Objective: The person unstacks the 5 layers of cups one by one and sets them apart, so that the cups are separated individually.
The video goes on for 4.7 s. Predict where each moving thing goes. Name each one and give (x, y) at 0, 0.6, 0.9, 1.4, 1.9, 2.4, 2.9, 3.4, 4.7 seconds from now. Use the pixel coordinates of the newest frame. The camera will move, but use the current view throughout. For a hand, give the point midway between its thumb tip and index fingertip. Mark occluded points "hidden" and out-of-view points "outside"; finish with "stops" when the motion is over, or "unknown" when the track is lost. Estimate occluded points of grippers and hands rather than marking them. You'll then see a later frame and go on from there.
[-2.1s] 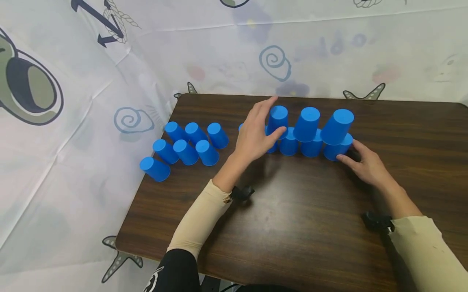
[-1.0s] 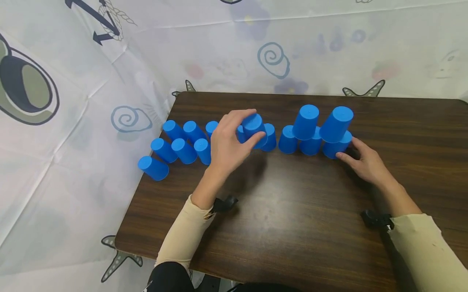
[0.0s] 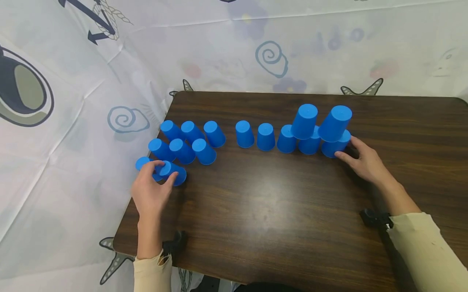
blue plastic cup: (305, 121) (305, 121) (305, 121) (305, 121) (305, 121) (305, 121) (306, 120) (267, 137) (197, 169)
left hand: (163, 169) (164, 167) (164, 167) (165, 158) (255, 145) (303, 116) (310, 114) (266, 129) (191, 163)

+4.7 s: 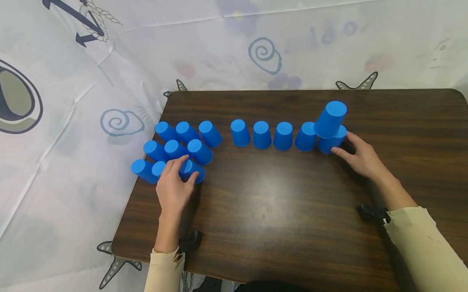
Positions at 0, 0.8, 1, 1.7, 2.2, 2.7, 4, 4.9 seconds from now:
blue plastic cup: (240, 133) (240, 133) (240, 133) (242, 133) (238, 142) (157, 179) (139, 190) (139, 190)
left hand: (187, 165) (191, 152) (213, 143) (237, 128) (232, 136) (147, 174) (128, 165) (331, 111)

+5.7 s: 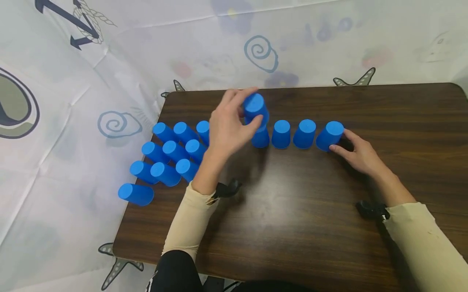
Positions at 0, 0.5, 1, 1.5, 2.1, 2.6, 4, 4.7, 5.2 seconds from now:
blue plastic cup: (256, 109) (230, 134) stops
blue plastic cup: (261, 138) (261, 138) (261, 138) (261, 132) (257, 149) (181, 187) (152, 193) stops
blue plastic cup: (281, 134) (281, 134) (281, 134) (281, 134) (281, 134) (281, 134) (281, 134) (284, 134) (269, 150)
left hand: (254, 102) (223, 126) (223, 127) (255, 125) (252, 142) (175, 181) (224, 159) (282, 128) (266, 143)

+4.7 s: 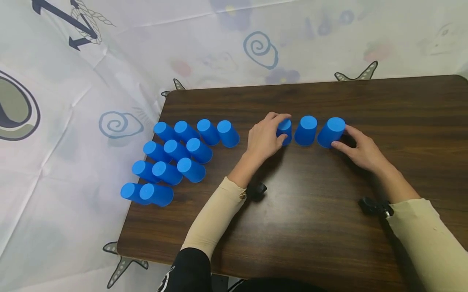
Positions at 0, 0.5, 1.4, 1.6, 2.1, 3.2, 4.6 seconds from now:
blue plastic cup: (284, 131) (270, 148) (179, 193) (179, 193) (178, 192) stops
blue plastic cup: (306, 131) (306, 131) (306, 131) (306, 131) (306, 131) (306, 131) (268, 136)
left hand: (283, 125) (267, 141) (172, 187) (170, 187) (169, 186) (246, 158) (266, 132)

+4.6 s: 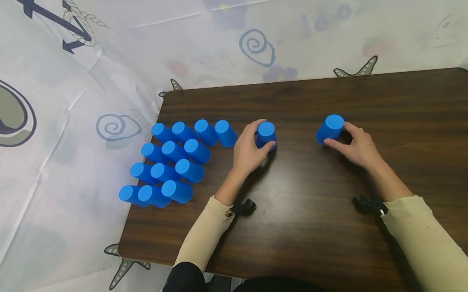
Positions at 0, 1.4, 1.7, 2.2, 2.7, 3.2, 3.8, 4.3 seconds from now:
blue plastic cup: (266, 135) (220, 154) stops
blue plastic cup: (331, 130) (331, 130) (330, 129) (316, 131) (261, 134) (250, 132) stops
left hand: (264, 132) (213, 150) stops
right hand: (325, 132) (325, 133) (325, 134) (310, 135) (257, 135) (246, 133) stops

